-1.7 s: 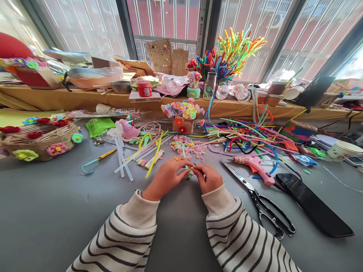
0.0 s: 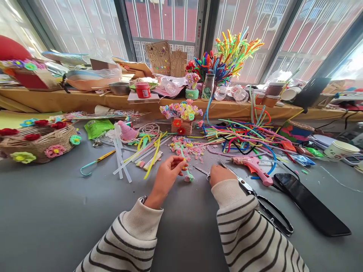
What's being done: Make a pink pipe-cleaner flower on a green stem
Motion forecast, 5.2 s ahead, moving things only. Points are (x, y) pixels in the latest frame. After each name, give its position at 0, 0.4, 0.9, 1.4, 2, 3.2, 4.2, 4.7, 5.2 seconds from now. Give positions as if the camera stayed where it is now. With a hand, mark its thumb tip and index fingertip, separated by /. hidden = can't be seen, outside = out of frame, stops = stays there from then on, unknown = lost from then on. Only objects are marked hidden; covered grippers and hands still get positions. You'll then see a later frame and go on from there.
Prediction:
short yellow pipe-cleaner piece: (187, 160) (188, 161) (193, 155) (191, 156) (192, 156) (192, 157) (199, 166) (199, 164) (199, 163)
small silver scissors: (203, 172) (206, 169) (203, 164) (200, 166) (201, 168) (203, 165) (201, 172) stops
left hand: (186, 162)/(185, 161) (187, 163)/(186, 162) (191, 157)/(193, 155) (188, 158)/(185, 152) (188, 159)/(186, 153) (190, 159)/(187, 152) (197, 165)/(198, 166) stops
right hand: (215, 175)/(212, 174) (208, 173)/(211, 176) (198, 170)/(207, 176) (194, 173)/(206, 179) (195, 173)/(207, 178) (200, 172)/(207, 178) (203, 167)/(200, 165) stops

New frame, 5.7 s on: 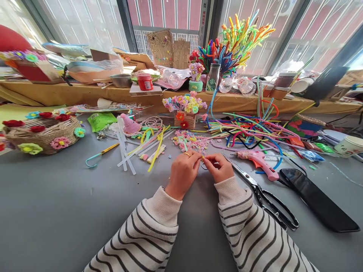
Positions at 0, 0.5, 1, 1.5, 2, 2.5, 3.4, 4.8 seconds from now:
pink pipe-cleaner flower on green stem: (192, 168) (192, 168) (192, 168) (192, 168) (192, 168) (192, 168) hidden (192, 155)
left hand: (199, 160)/(203, 158) (199, 160)/(200, 158) (201, 161)/(201, 158) (203, 161)/(202, 158) (203, 162)/(203, 158) (203, 162)/(199, 156) (202, 162)/(203, 160) (193, 155)/(188, 154)

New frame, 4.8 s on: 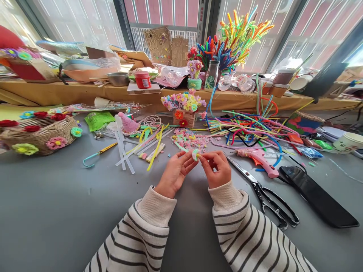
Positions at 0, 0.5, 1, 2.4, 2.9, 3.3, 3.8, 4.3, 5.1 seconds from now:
pink pipe-cleaner flower on green stem: (192, 153) (189, 154) (189, 152) (198, 154) (199, 155) (192, 153) (190, 153) (189, 153) (186, 153)
left hand: (192, 153)/(187, 152) (194, 155)/(187, 149) (193, 153)/(186, 145) (199, 158)/(198, 164) (199, 159)/(198, 164) (198, 157)/(197, 163) stops
right hand: (202, 158)/(201, 158) (205, 158)/(202, 153) (205, 158)/(202, 155) (204, 157)/(203, 157) (203, 156)/(204, 166) (203, 156)/(202, 164) (205, 155)/(203, 164) (260, 195)/(259, 190) (263, 207)/(265, 203)

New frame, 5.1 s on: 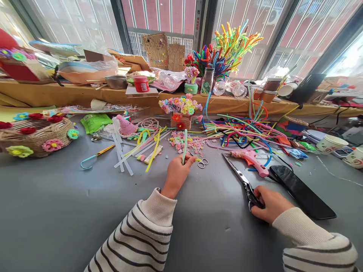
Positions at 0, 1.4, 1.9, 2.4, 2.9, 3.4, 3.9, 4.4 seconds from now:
pink pipe-cleaner flower on green stem: (184, 155) (183, 155) (186, 156) (187, 155) (190, 157) (185, 153) (174, 147) (176, 148)
large black-handled scissors: (248, 187) (207, 194) (208, 192) (205, 192) (207, 190) (204, 184) (194, 172) (196, 173)
left hand: (195, 157)/(192, 165) (193, 156)/(190, 164) (195, 159)/(192, 166) (194, 156)/(193, 165) (196, 157)/(195, 166) (192, 153)/(190, 163) (181, 146)/(182, 155) (183, 149)/(183, 158)
right hand: (255, 204)/(257, 201) (221, 227)/(212, 221) (218, 215)/(210, 216) (208, 206)/(207, 215) (217, 205)/(213, 215) (207, 197)/(210, 208) (196, 180)/(199, 190) (198, 182)/(203, 191)

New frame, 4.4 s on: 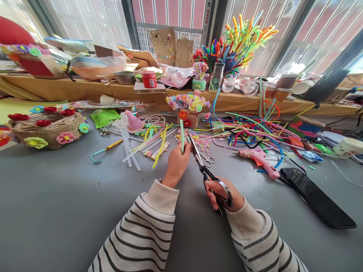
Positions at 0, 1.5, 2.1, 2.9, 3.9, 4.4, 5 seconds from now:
pink pipe-cleaner flower on green stem: (183, 145) (182, 145) (180, 146) (184, 148) (192, 152) stops
short yellow pipe-cleaner piece: hidden hidden (197, 148) (201, 154) (203, 153) stops
large black-handled scissors: (204, 171) (207, 170) (251, 183) (255, 183) stops
left hand: (191, 146)/(190, 155) (191, 146)/(191, 155) (196, 150)/(197, 149) (201, 156)/(200, 153) (201, 156)/(203, 155) stops
right hand: (206, 181)/(210, 190) (207, 179)/(213, 187) (255, 198)/(260, 196) (204, 156)/(201, 155) (206, 156)/(204, 158) (207, 154)/(205, 157) (205, 157)/(205, 159)

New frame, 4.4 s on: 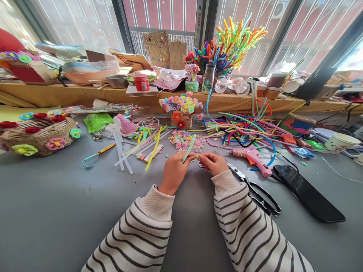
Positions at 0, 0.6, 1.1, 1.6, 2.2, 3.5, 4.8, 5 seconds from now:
pink pipe-cleaner flower on green stem: (187, 155) (187, 155) (191, 156) (190, 156) (190, 158) (194, 160) (192, 158) (192, 158)
left hand: (194, 157)/(196, 158) (194, 158)/(195, 157) (194, 158)/(194, 158) (194, 158)/(193, 159) (198, 161)/(201, 159) (200, 161)/(198, 157) (198, 160)/(199, 158) (198, 160)/(197, 156)
right hand: (199, 156)/(199, 159) (198, 158)/(198, 160) (198, 158)/(199, 160) (198, 158)/(199, 160) (207, 155)/(206, 160) (201, 158)/(202, 161) stops

